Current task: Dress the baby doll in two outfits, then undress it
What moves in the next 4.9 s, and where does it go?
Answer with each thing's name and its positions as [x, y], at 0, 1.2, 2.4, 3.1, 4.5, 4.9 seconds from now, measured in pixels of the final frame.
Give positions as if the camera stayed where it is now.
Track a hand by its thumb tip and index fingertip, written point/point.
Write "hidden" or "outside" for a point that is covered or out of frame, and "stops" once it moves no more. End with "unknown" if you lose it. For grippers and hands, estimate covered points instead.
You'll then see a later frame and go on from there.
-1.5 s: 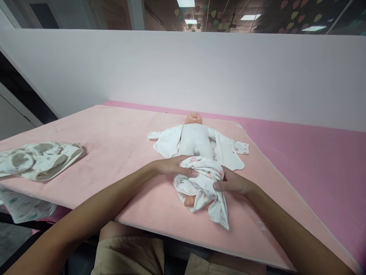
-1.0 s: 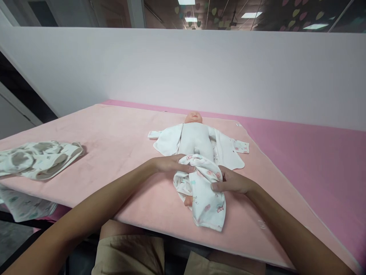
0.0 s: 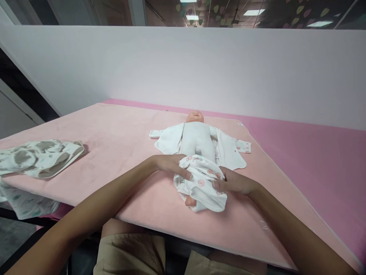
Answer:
white patterned baby pants: [201, 183] [200, 179] [215, 205] [210, 197] [209, 189] [210, 186]
left hand: [191, 181]/[197, 179] [193, 183]/[203, 176] [211, 194]/[208, 183] [204, 193]/[204, 176] [200, 189]/[205, 173] [205, 190]/[205, 174]
right hand: [212, 188]/[201, 185] [209, 185]/[194, 170] [227, 210]/[232, 208] [220, 199]/[227, 198] [215, 191]/[220, 185] [226, 172]/[218, 179]

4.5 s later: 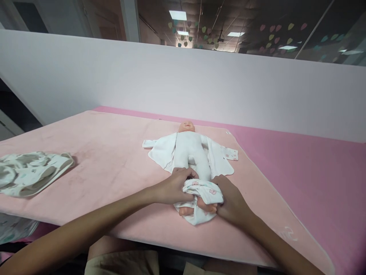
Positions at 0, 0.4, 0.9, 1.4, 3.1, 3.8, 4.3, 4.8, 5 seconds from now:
white patterned baby pants: [201, 197] [202, 194] [198, 194] [201, 194] [204, 185] [195, 186] [188, 173] stops
left hand: [193, 198]/[197, 182] [197, 199]/[197, 183] [190, 179]/[188, 181] [190, 190]/[189, 184] [185, 172]/[182, 171] [180, 157]/[176, 165] [173, 137]/[170, 143] [186, 145]/[182, 147] [187, 138]/[183, 141]
right hand: [206, 199]/[211, 193] [215, 181]/[209, 187] [207, 183]/[202, 184] [215, 174]/[215, 190] unknown

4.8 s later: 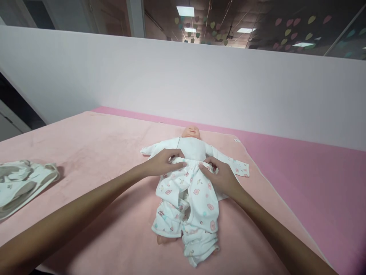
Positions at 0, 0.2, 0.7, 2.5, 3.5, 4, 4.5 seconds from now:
white patterned baby pants: [188, 202] [188, 199] [187, 199] [187, 198] [190, 192] stops
left hand: [187, 163]/[182, 163] [189, 154]/[184, 155] [183, 152]/[174, 161] unknown
right hand: [200, 164]/[205, 168] [197, 155]/[204, 162] [201, 159]/[211, 169] [205, 160]/[210, 170] [198, 141]/[204, 150] [200, 148]/[200, 156] [201, 146]/[207, 156]

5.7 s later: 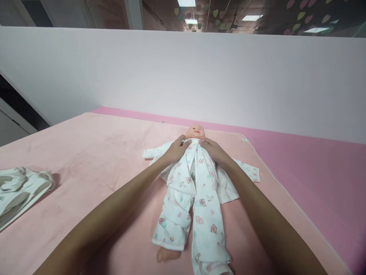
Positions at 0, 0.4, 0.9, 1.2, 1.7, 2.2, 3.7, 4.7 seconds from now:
white patterned baby pants: [193, 197] [193, 199] [193, 196] [194, 197] [194, 197] [194, 195] [192, 192] [193, 189]
left hand: [193, 139]/[188, 145] [186, 144]/[178, 153] [182, 151]/[178, 156] [183, 153]/[182, 160] [182, 170]/[186, 168] unknown
right hand: [199, 140]/[199, 145] [205, 148]/[212, 158] [210, 154]/[210, 161] [212, 159]/[215, 164] [211, 171]/[202, 161] [212, 161]/[211, 158] [206, 145]/[207, 146] [212, 159]/[210, 152]

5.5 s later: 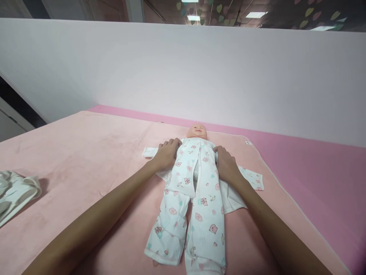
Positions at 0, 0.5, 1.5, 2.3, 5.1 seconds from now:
left hand: [181, 155]/[181, 147] [182, 151]/[180, 146] [179, 154]/[182, 145] [183, 146]/[181, 146] [192, 145]/[194, 155]
right hand: [214, 161]/[212, 153] [218, 156]/[213, 152] [214, 160]/[213, 153] [213, 149]/[212, 148] [211, 144]/[198, 150]

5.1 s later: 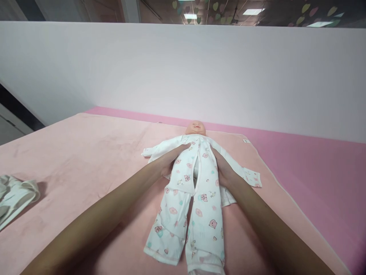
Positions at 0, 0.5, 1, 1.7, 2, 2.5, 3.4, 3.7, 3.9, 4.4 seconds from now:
white patterned baby pants: [193, 195] [192, 195] [192, 199] [190, 211] [188, 217] [191, 243] [194, 204] [198, 217] [195, 220] [198, 221]
baby doll: [195, 159] [194, 160] [195, 162] [193, 164] [193, 164] [193, 164] [195, 166] [196, 169] stops
right hand: [208, 143]/[197, 149] [206, 145]/[195, 151] [211, 175]/[205, 172] outside outside outside [222, 226]/[204, 224] unknown

